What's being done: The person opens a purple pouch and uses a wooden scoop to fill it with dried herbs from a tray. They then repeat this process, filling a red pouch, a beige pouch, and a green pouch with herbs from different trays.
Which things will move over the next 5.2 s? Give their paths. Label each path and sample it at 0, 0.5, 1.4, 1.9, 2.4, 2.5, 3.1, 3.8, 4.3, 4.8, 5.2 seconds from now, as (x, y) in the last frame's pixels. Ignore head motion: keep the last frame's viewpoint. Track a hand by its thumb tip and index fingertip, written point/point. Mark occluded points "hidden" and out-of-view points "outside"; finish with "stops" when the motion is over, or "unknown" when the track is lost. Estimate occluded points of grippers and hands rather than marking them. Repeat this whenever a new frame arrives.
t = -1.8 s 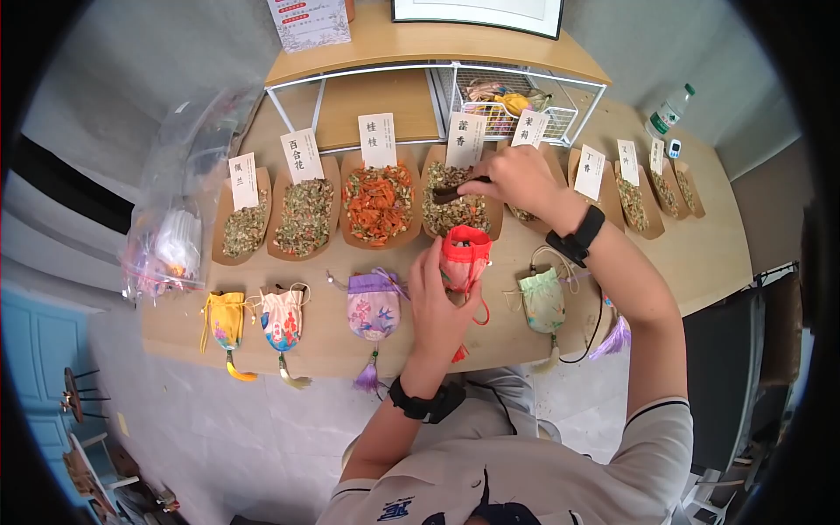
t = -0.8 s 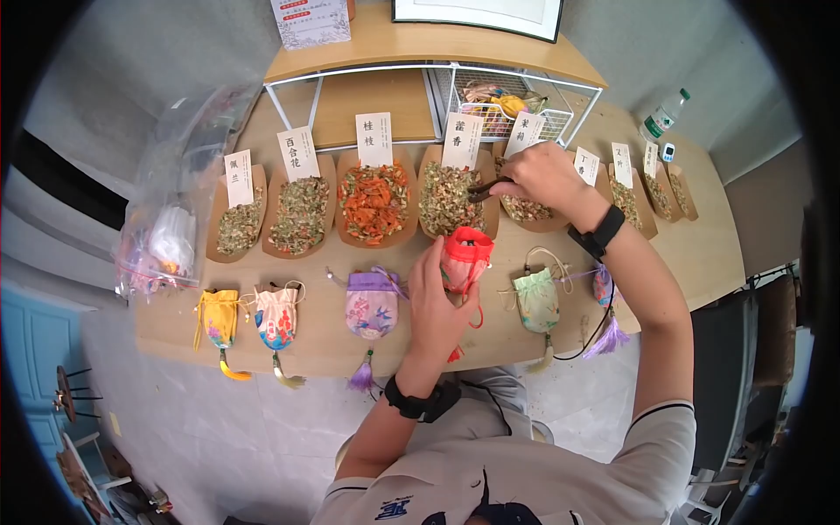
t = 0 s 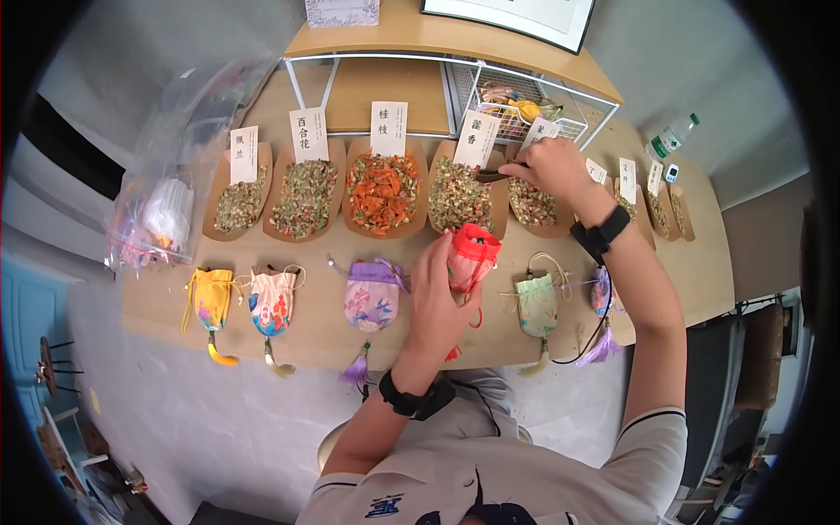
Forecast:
dark wooden tongs: (511, 172) (481, 179) (491, 190) (481, 188) (489, 197) (495, 202) (516, 188) (483, 207) (482, 214) (488, 210) (507, 198)
right hand: (502, 174)/(527, 169) (475, 183)/(499, 175) (482, 197)/(508, 192) (471, 194)/(501, 195) (487, 199)/(513, 202) (494, 206)/(520, 208) (508, 189)/(531, 184) (476, 208)/(495, 204) (475, 217)/(504, 208) (487, 209)/(508, 203) (504, 197)/(529, 198)

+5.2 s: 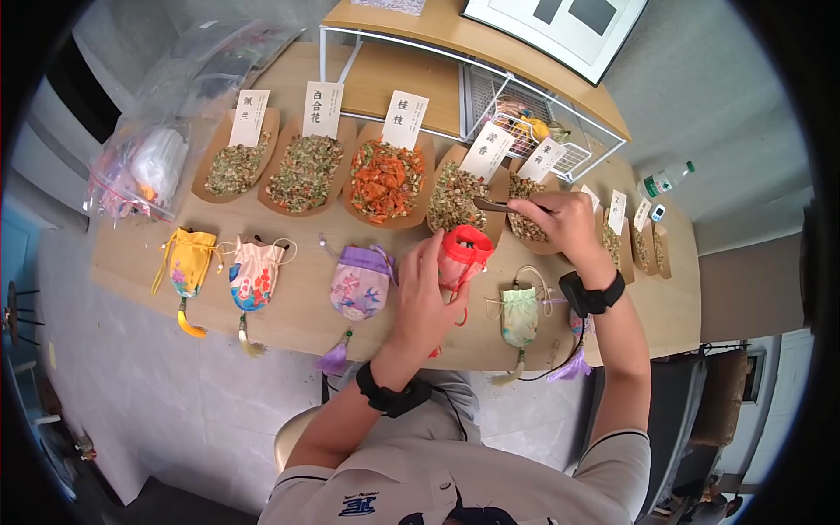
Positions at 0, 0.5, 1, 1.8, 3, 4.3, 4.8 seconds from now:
dark wooden tongs: (511, 207) (515, 217) (472, 207) (500, 201) (487, 216) (487, 186) (480, 212)
right hand: (510, 206)/(531, 212) (519, 221)/(537, 215) (469, 212)/(489, 201) (494, 203)/(514, 200) (483, 216)/(510, 219) (484, 187)/(503, 185) (478, 215)/(494, 204)

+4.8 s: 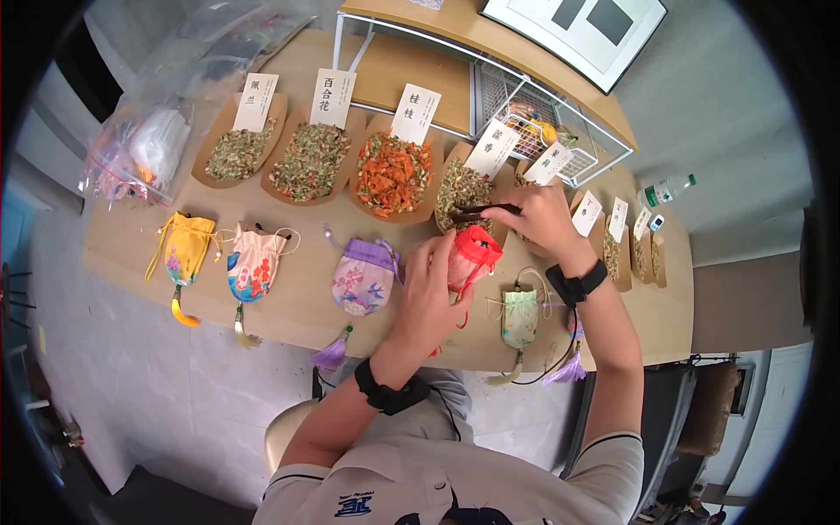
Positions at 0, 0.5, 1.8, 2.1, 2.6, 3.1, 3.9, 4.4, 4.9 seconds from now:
dark wooden tongs: (487, 211) (489, 216) (524, 207) (505, 205) (493, 223) (493, 214) (515, 242) (484, 203) (503, 181)
right hand: (485, 215)/(501, 204) (484, 218)/(508, 216) (522, 209)/(539, 210) (501, 203)/(521, 207) (488, 227)/(515, 228) (491, 213)/(512, 220) (517, 243)/(534, 242) (483, 206)/(503, 202) (499, 181)/(520, 188)

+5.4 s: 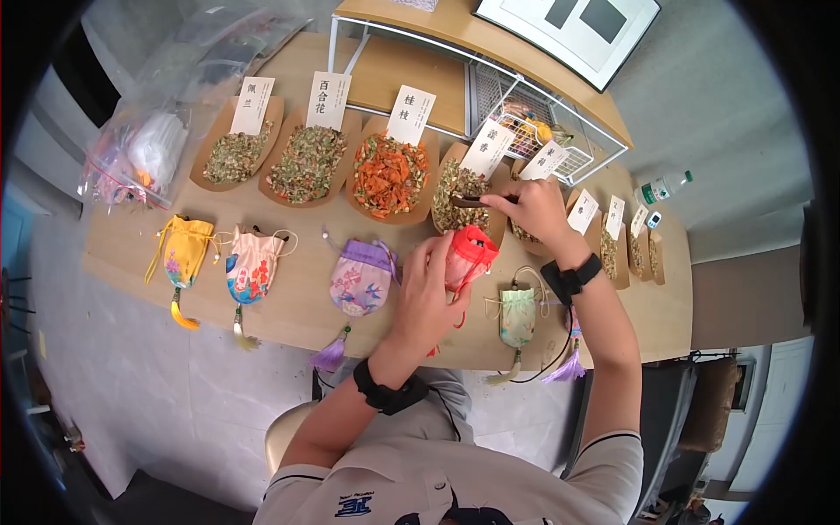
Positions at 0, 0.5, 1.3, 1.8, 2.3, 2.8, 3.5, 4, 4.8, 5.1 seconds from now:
dark wooden tongs: (487, 201) (482, 207) (508, 234) (511, 202) (481, 216) (483, 220) (509, 209) (505, 241) (491, 224) (488, 227)
right hand: (485, 202)/(500, 199) (475, 206)/(506, 215) (508, 233)/(525, 237) (506, 198)/(529, 208) (479, 214)/(510, 221) (479, 217)/(509, 227) (506, 207)/(524, 212) (503, 241)/(524, 241) (483, 227)/(512, 232) (482, 225)/(514, 235)

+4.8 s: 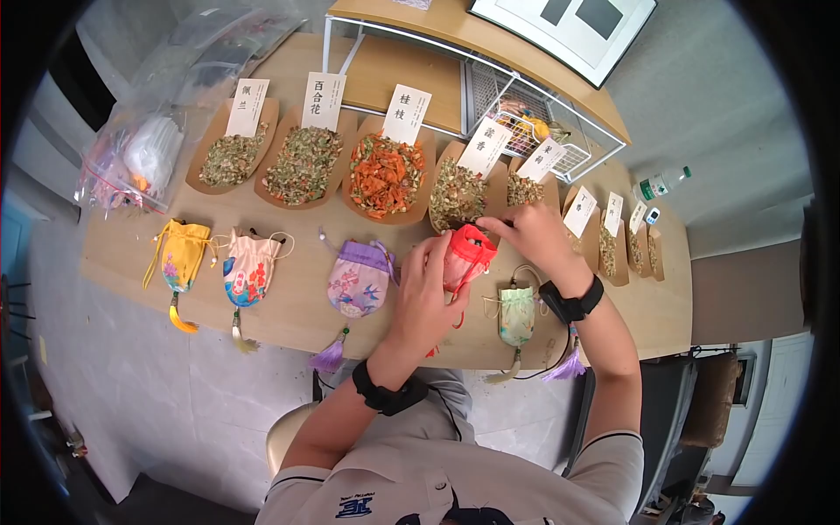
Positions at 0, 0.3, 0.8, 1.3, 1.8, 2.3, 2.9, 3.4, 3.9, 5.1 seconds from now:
dark wooden tongs: (488, 223) (486, 226) (487, 210) (511, 234) (510, 215) (488, 199) (479, 219) (486, 207) (506, 236) (488, 204)
right hand: (481, 225)/(510, 231) (479, 223)/(512, 233) (484, 210)/(508, 215) (511, 232)/(530, 233) (508, 216)/(534, 220) (485, 197)/(505, 202) (475, 216)/(507, 223) (482, 206)/(510, 214) (506, 237)/(529, 238) (487, 213)/(507, 205)

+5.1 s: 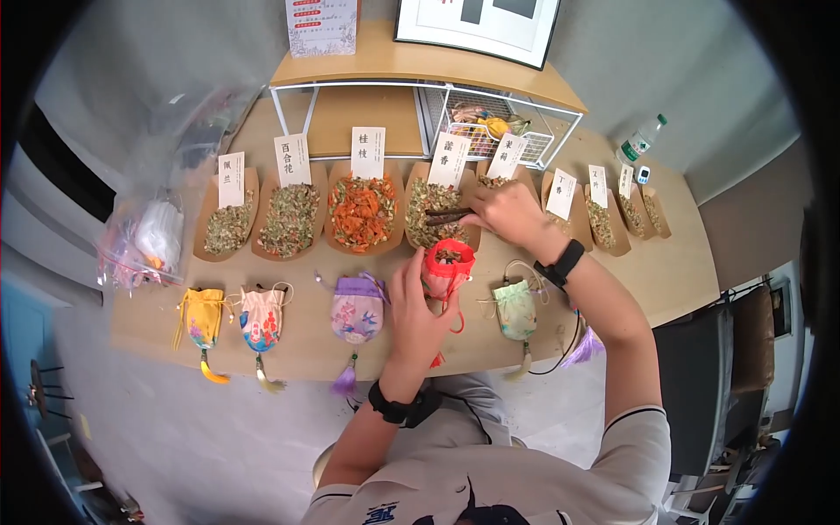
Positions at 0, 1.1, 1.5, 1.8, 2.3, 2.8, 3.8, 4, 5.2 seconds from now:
red and pink drawstring pouch: (446, 268) (472, 307) (470, 313) (473, 316) (484, 366) (482, 329) (477, 313) (469, 324) (421, 290)
beige floral drawstring pouch: (262, 319) (262, 319) (262, 319) (262, 319) (262, 319) (262, 319) (262, 319) (262, 319) (275, 300)
left hand: (451, 294)/(419, 249) (443, 338)/(446, 292) (434, 312)/(433, 300) (431, 315)/(429, 306) (377, 360)/(384, 351) (397, 319)/(397, 311) (454, 344)/(473, 320) (446, 349)/(463, 327) (298, 314)/(238, 282)
right hand: (463, 222)/(481, 209) (484, 299)/(483, 288) (491, 308)/(480, 296) (498, 306)/(489, 299) (538, 347)/(535, 341) (524, 309)/(522, 311) (468, 394)/(470, 369) (467, 397)/(475, 377) (280, 301)/(273, 274)

